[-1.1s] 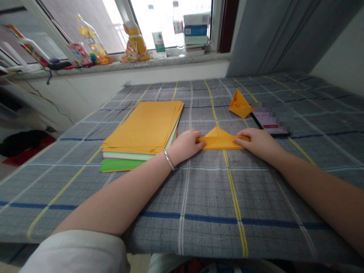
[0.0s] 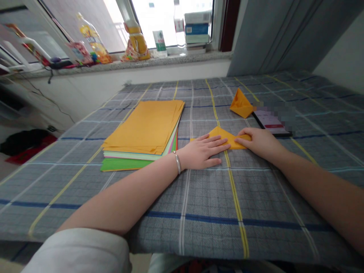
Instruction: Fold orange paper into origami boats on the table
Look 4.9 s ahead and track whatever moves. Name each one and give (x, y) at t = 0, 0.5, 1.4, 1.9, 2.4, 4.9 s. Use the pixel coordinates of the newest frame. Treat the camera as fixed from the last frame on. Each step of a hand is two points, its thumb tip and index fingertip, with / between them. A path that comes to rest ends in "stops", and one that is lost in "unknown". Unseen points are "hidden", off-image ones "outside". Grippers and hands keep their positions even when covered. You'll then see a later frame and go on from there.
right hand: (236, 139)/(237, 139) (246, 138)/(242, 134) (238, 150)/(233, 154) (254, 148)/(248, 153) (263, 148)/(260, 153) (236, 152)/(222, 151)

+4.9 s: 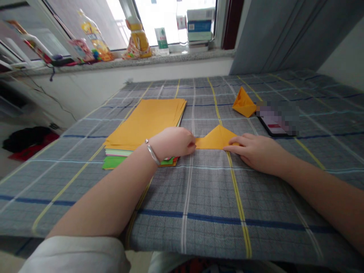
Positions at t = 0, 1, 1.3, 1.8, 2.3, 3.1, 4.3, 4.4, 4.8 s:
right hand: (238, 151)/(224, 150) (264, 144)/(260, 151) (255, 138)/(252, 139) (250, 144)/(250, 139) (249, 156)/(254, 153) (249, 155)/(262, 155) (237, 148)/(225, 146) (239, 148)/(227, 147) (241, 144)/(245, 145)

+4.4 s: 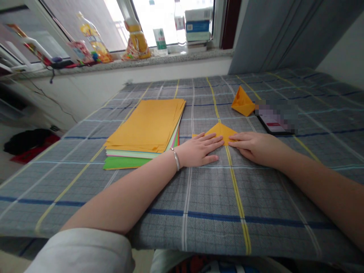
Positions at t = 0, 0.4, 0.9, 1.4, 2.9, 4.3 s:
left hand: (218, 158)/(224, 143) (220, 158)/(210, 137) (220, 150)/(209, 133) (219, 145)/(218, 138) (217, 144)/(215, 137) (202, 138)/(200, 141)
right hand: (238, 147)/(227, 145) (240, 142)/(244, 144) (240, 142)/(238, 140) (238, 143)/(233, 131) (250, 134)/(245, 124) (227, 152)/(223, 148)

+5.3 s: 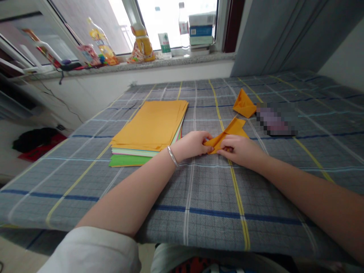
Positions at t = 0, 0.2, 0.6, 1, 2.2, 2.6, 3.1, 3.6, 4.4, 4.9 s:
partly folded orange paper sheet: (229, 133) (230, 132) (231, 131) (232, 130) (226, 138) (226, 137) (229, 133) (229, 136) (227, 151) (228, 146)
left hand: (211, 149)/(211, 146) (211, 149)/(206, 149) (217, 152)/(208, 149) (215, 153)/(211, 148) (210, 153)/(213, 145) (210, 154)/(213, 146) (211, 152)/(209, 149) (214, 153)/(216, 144) (221, 154)/(229, 143) (222, 153)/(219, 139)
right hand: (218, 151)/(222, 154) (218, 149)/(223, 152) (217, 150)/(223, 152) (220, 149)/(221, 149) (236, 148)/(227, 155) (236, 151)/(226, 154) (224, 155)/(216, 153) (227, 144)/(234, 139) (228, 145)/(220, 140) (234, 138)/(230, 142)

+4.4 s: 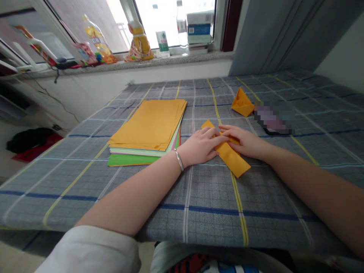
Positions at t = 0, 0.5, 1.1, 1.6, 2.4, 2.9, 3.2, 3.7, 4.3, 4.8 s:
partly folded orange paper sheet: (226, 149) (226, 145) (222, 137) (221, 138) (221, 137) (222, 136) (222, 137) (221, 136) (217, 132) (217, 132)
left hand: (220, 153)/(228, 141) (221, 152)/(217, 138) (217, 141)/(213, 139) (215, 138)/(210, 137) (217, 139)/(212, 136) (219, 147)/(215, 141) (218, 144)/(216, 135) (217, 143)/(218, 133) (222, 147)/(232, 143) (226, 159)/(237, 146)
right hand: (226, 144)/(218, 139) (233, 136)/(228, 141) (235, 140)/(236, 140) (235, 145)/(234, 141) (231, 145)/(236, 142) (229, 145)/(230, 145) (228, 144)/(231, 144) (228, 143)/(230, 141) (228, 141)/(231, 142) (232, 138)/(234, 139)

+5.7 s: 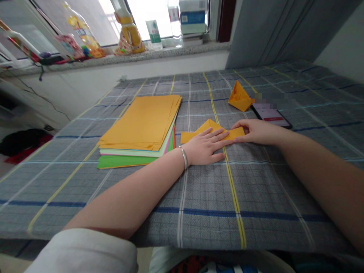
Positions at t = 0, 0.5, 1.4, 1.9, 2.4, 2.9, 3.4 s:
left hand: (224, 156)/(233, 141) (224, 156)/(232, 142) (224, 155)/(232, 142) (207, 141)/(207, 127) (215, 140)/(213, 130) (214, 135)/(210, 131) (220, 143)/(227, 141)
right hand: (232, 141)/(232, 132) (237, 141)/(236, 134) (234, 138)/(234, 130) (232, 140)/(231, 130) (221, 140)/(219, 130) (226, 137)/(223, 129) (226, 136)/(225, 134)

